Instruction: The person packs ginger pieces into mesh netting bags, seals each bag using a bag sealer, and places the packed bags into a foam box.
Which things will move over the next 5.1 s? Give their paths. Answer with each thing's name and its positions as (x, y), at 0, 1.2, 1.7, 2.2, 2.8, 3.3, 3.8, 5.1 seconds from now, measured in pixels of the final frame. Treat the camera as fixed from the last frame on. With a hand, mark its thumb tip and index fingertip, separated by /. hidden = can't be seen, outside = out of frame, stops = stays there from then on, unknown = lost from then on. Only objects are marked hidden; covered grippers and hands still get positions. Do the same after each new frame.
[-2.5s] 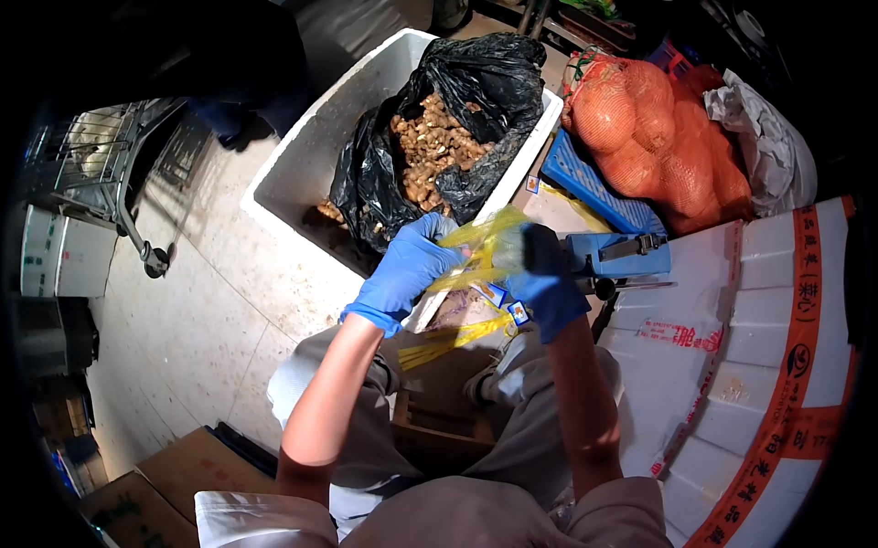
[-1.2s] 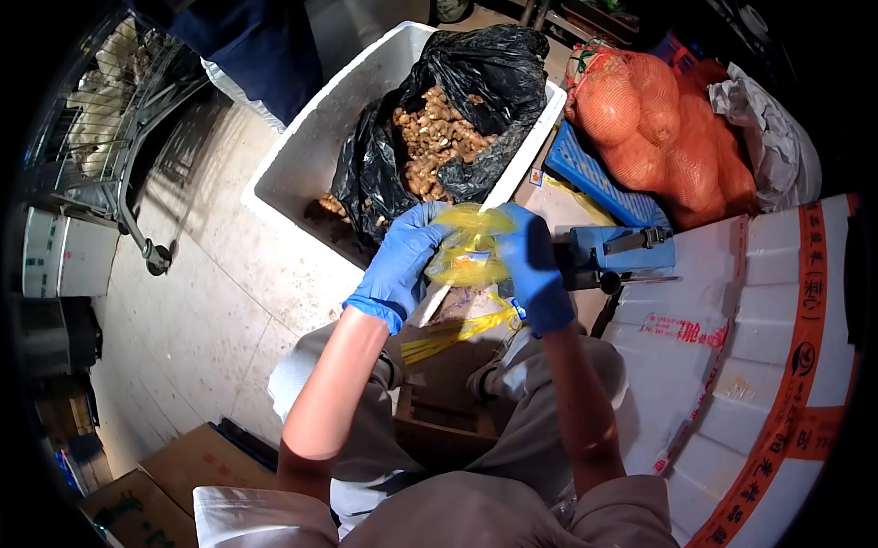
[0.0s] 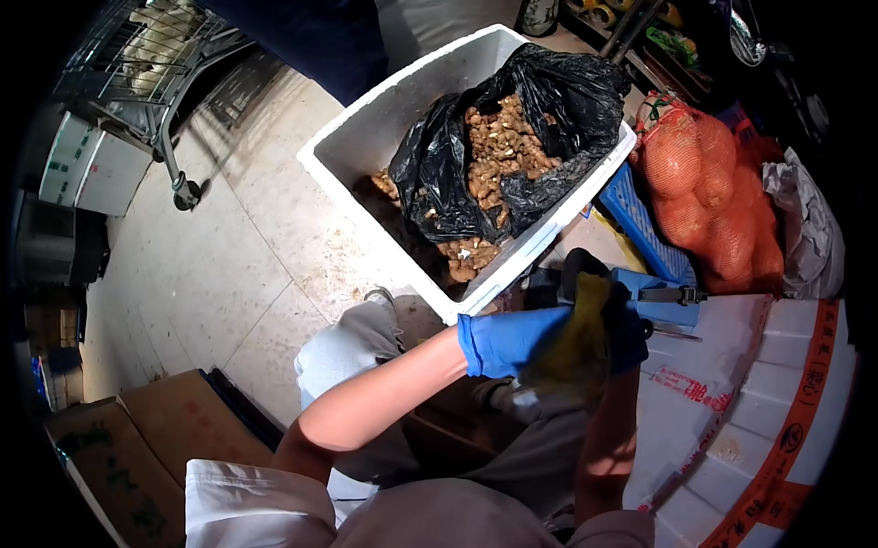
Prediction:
yellow mesh bag: (576, 340) (488, 275) (338, 248) (336, 240) (361, 243) (358, 246) (357, 245) (386, 225)
left hand: (576, 340)/(595, 334) (498, 211)/(500, 211) (357, 157)/(369, 149) (351, 186)/(359, 182) (380, 200)/(384, 196) (369, 219)/(375, 216) (366, 218)/(373, 215) (405, 183)/(410, 179)
right hand: (587, 293)/(581, 262) (507, 275)/(514, 256) (401, 388)/(377, 354) (417, 210)/(444, 180) (477, 165)/(470, 162) (461, 207)/(453, 203) (461, 219)/(452, 217) (474, 185)/(480, 174)

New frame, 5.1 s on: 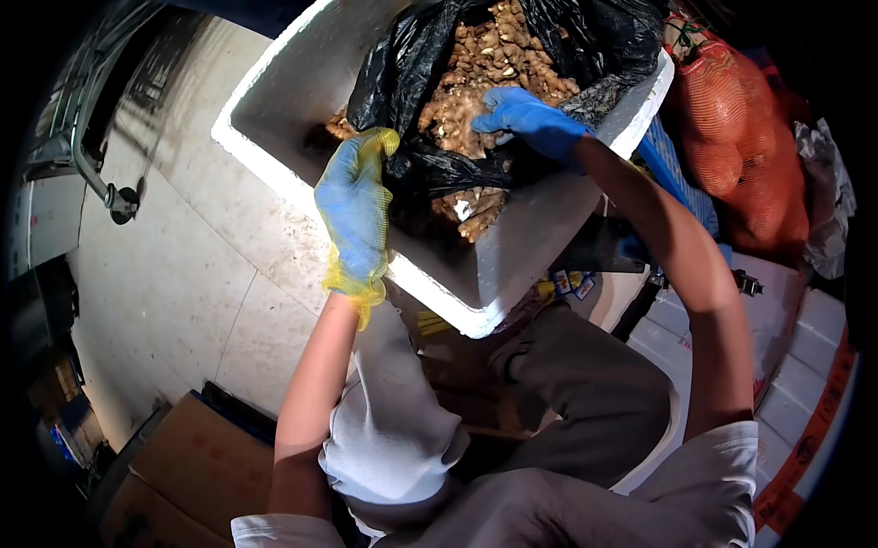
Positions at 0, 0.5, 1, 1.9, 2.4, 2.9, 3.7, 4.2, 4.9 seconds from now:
yellow mesh bag: (357, 222) (360, 220) (356, 219) (467, 467) (520, 453) (537, 485) (553, 511) (513, 516) (599, 460)
large ginger piece: (472, 212) (462, 222) (467, 216) (629, 373) (634, 400) (612, 502) (596, 527) (608, 439) (602, 494)
left hand: (375, 147)/(383, 137) (379, 148)/(387, 136) (377, 148)/(387, 138) (592, 467)/(593, 342) (620, 428)/(625, 384) (602, 509)/(621, 439) (593, 528)/(635, 445) outside/(593, 400) (599, 532)/(629, 422)
right hand: (481, 129)/(484, 109) (484, 238)/(483, 228) (483, 210)/(473, 200) (671, 343)/(636, 320) (704, 303)/(663, 308) (547, 450)/(500, 435) (554, 488)/(525, 473) (605, 373)/(580, 399) (672, 403)/(681, 375)

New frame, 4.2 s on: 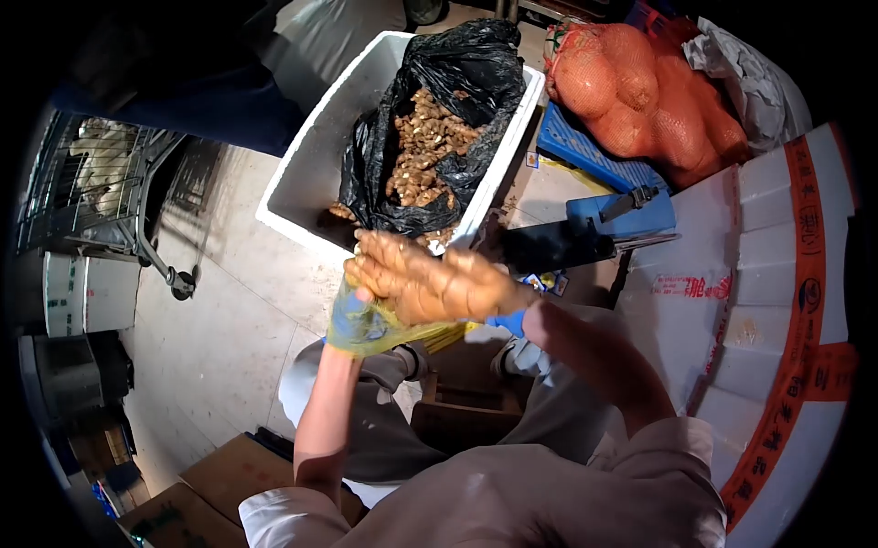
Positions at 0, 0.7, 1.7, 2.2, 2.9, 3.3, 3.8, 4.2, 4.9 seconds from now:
yellow mesh bag: (384, 326) (443, 300) (484, 293) (490, 248) (448, 202) (453, 218) (486, 207) (490, 169) (583, 317)
large ginger piece: (436, 279) (487, 354) (478, 291) (468, 241) (421, 206) (433, 217) (443, 231) (452, 216) (573, 345)
left hand: (361, 298)/(391, 241) (451, 345)/(470, 282) (460, 305)/(465, 257) (439, 256)/(419, 213) (378, 228)/(381, 196) (386, 236)/(387, 202) (401, 234)/(425, 214) (414, 235)/(411, 223) (655, 297)/(629, 275)
right hand: (426, 248)/(400, 252) (493, 260)/(490, 241) (558, 281)/(556, 268) (509, 290)/(511, 284) (658, 248)/(649, 233) (584, 211)/(598, 169) (651, 64)/(638, 65) (574, 22)/(571, 42) (696, 250)/(669, 188)

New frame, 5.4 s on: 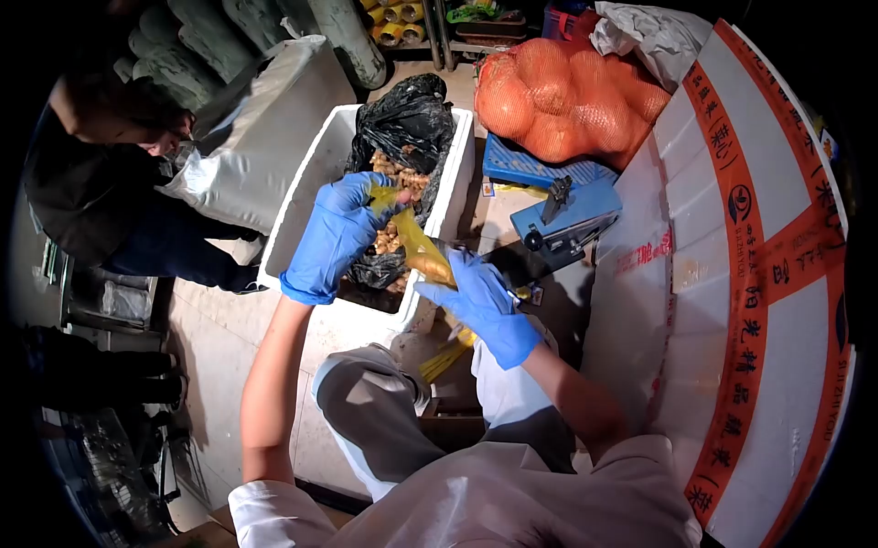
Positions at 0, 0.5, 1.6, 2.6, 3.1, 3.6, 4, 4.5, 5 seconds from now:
yellow mesh bag: (425, 258) (457, 268) (480, 257) (514, 256) (512, 248) (521, 242) (514, 257) (514, 250) (504, 293)
large ginger piece: (435, 271) (464, 272) hidden hidden hidden hidden hidden hidden (504, 294)
blue bag sealer with lever: (556, 226) (556, 226) (556, 226) (556, 226) (572, 207) (563, 218) (585, 232) (568, 202) (559, 206)
left hand: (411, 202)/(394, 196) (459, 253)/(454, 242) (474, 212)/(478, 203) (536, 222)/(531, 216) (532, 217)/(528, 213) (530, 217)/(527, 214) (527, 217)/(525, 215) (533, 217)/(528, 215) (512, 259)/(509, 263)
right hand: (419, 294)/(434, 255) (458, 282)/(469, 244) (485, 259)/(484, 253) (586, 264)/(579, 261) (543, 241)/(545, 228) (476, 288)/(478, 285) (456, 306)/(457, 305) (524, 244)/(530, 237) (582, 265)/(582, 258)

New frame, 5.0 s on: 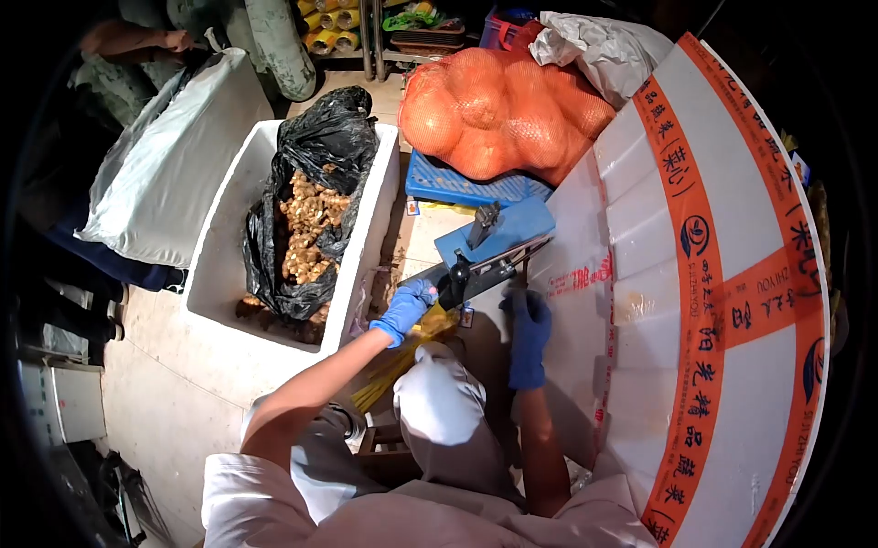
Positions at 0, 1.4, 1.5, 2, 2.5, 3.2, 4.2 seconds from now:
yellow mesh bag: (431, 323) hidden hidden (807, 457) hidden hidden hidden
yellow mesh bag: hidden hidden hidden hidden hidden (418, 344) (304, 350)

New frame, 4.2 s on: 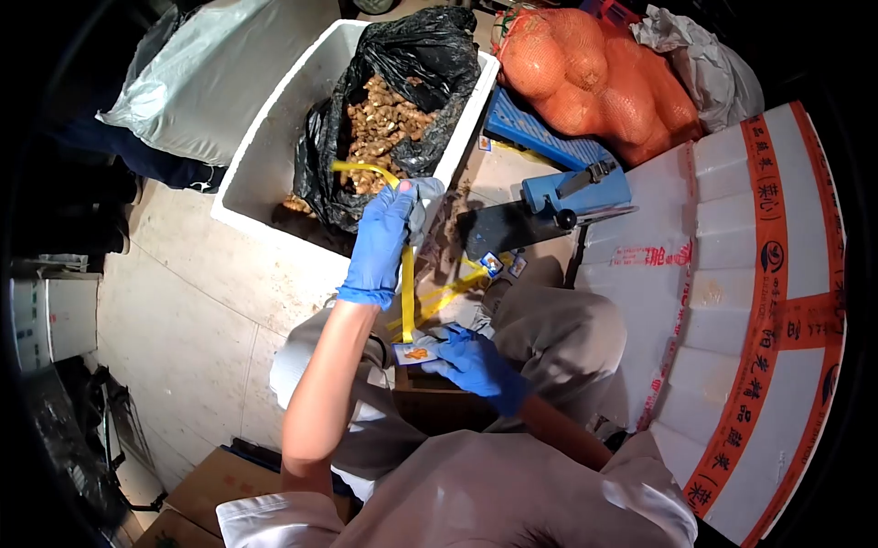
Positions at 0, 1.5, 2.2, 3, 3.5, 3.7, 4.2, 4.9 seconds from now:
yellow mesh bag: (407, 267) (450, 196) (427, 201) (440, 217) (422, 216) (459, 212) (453, 221) (440, 228)
left hand: (416, 184)/(437, 193) (411, 197)/(409, 194) (416, 204)/(413, 201) (425, 194)/(434, 192) (439, 220)/(424, 202) (468, 245)/(450, 228) (458, 220)/(454, 207) (433, 214)/(433, 203)
right hand: (435, 367)/(425, 331) (457, 200)/(459, 197) (440, 201)/(439, 204) (455, 192)/(456, 190) (427, 214)/(438, 213) (472, 190)/(465, 192) (453, 192)/(444, 192) (437, 239)/(438, 201)

